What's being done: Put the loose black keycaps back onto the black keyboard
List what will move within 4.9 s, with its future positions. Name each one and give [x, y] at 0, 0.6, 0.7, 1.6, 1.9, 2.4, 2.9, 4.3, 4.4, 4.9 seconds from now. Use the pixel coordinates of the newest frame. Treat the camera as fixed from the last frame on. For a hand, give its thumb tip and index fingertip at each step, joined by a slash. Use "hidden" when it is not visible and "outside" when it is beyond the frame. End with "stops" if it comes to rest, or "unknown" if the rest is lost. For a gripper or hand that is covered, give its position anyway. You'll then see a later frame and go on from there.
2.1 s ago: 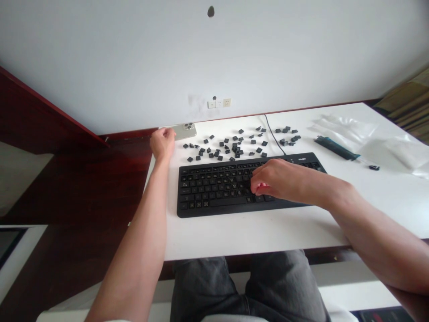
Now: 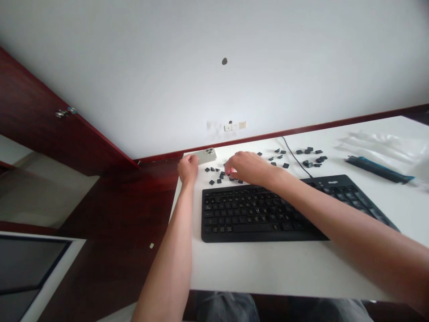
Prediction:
black keycap: hidden [237, 174] [242, 172] [255, 192] [256, 196] [247, 202] hidden hidden hidden hidden
right hand: [235, 171]/[228, 174] [240, 176]/[230, 179] [246, 175]/[237, 178] [260, 188]/[252, 197] [263, 189]/[256, 201] [252, 197]/[246, 203] [251, 202]/[245, 203] [246, 204]/[243, 208] stops

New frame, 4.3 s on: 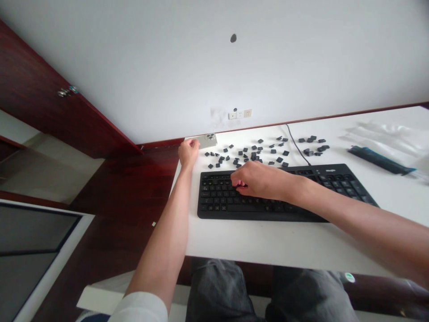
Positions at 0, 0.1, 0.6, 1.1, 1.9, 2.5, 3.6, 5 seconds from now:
black keycap: [207, 154] [207, 154] [207, 154] [207, 154] [207, 153] [219, 144] [248, 147] [272, 182]
left hand: [195, 142]/[199, 145] [195, 142]/[199, 145] [201, 140]/[203, 145] [211, 149]/[209, 150] [210, 158]/[207, 154] [223, 148]/[218, 145] [252, 153]/[246, 146] [204, 127]/[198, 133]
right hand: [242, 186]/[239, 190] [243, 186]/[239, 190] [240, 185]/[240, 192] [241, 184]/[242, 192] [243, 183]/[237, 189] [242, 183]/[239, 186] [252, 150]/[249, 145] [275, 188]/[267, 182]

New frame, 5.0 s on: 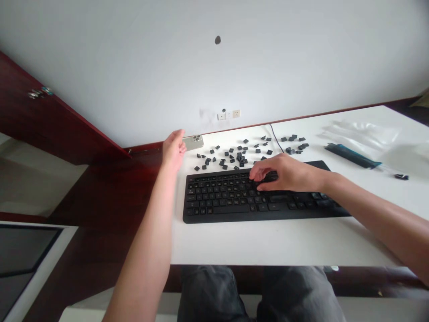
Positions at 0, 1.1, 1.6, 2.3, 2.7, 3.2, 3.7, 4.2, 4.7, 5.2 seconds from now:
black keycap: [198, 156] [198, 156] [198, 156] [198, 156] [198, 156] [197, 155] [195, 155] [199, 149] [255, 159] [255, 162]
right hand: [258, 188]/[251, 182] [263, 193]/[260, 198] [265, 196]/[272, 208] [260, 178]/[251, 180] [263, 164]/[255, 166] [263, 166]/[254, 168] [263, 166]/[254, 169] [263, 166]/[254, 168] [259, 164]/[253, 157] [261, 164]/[254, 154]

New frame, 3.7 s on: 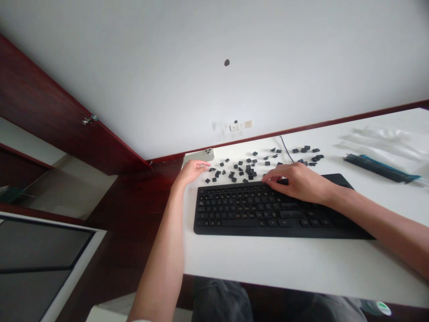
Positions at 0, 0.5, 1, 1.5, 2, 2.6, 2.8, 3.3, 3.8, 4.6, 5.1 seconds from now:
black keycap: [206, 168] [210, 163] [261, 174] [261, 177] [261, 169] [192, 188] [195, 197] hidden hidden hidden hidden
left hand: [210, 169]/[211, 167] [213, 166]/[209, 164] [262, 180]/[259, 176] [260, 177]/[258, 179] [191, 152]/[193, 159] [196, 155]/[200, 161] [197, 155]/[200, 162] [199, 156]/[201, 162] [199, 157]/[202, 163] [204, 157]/[207, 160] [216, 166]/[215, 165]
right hand: [271, 180]/[262, 182] [271, 180]/[263, 182] [265, 179]/[258, 172] [266, 179]/[258, 169] [265, 171]/[262, 164] [200, 188]/[194, 187] [202, 196]/[196, 199] [201, 198]/[201, 203] [206, 197]/[204, 204] [240, 158]/[235, 159] [234, 164]/[228, 165]

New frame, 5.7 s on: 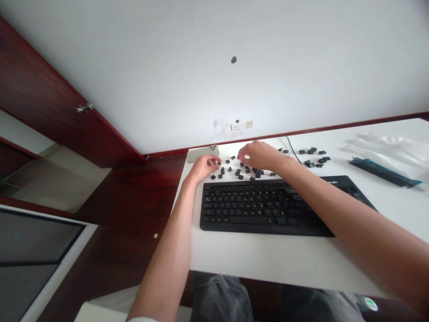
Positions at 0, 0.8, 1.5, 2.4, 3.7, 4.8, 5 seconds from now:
black keycap: [219, 164] [223, 164] [222, 165] [221, 164] [228, 157] [225, 157] [219, 179]
left hand: [220, 166]/[221, 162] [224, 162]/[225, 162] [223, 164]/[224, 164] [222, 164]/[224, 164] [228, 158]/[229, 158] [219, 150]/[221, 153] [216, 151]/[216, 153]
right hand: [245, 158]/[239, 159] [240, 161]/[229, 155] unknown

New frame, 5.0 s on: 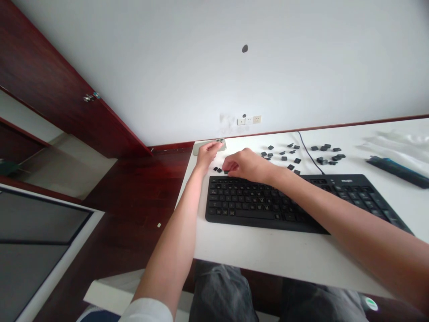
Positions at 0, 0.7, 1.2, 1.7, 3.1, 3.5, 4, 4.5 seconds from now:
black keycap: [226, 172] [231, 180] hidden hidden hidden [229, 180] [232, 182] hidden
left hand: [223, 143]/[223, 147] [226, 146]/[225, 148] [226, 146]/[225, 148] [226, 147]/[226, 148] [222, 155]/[223, 155] [224, 171]/[226, 174] [230, 181]/[229, 180] [227, 181]/[226, 182]
right hand: [233, 172]/[225, 171] [235, 179]/[231, 181] stops

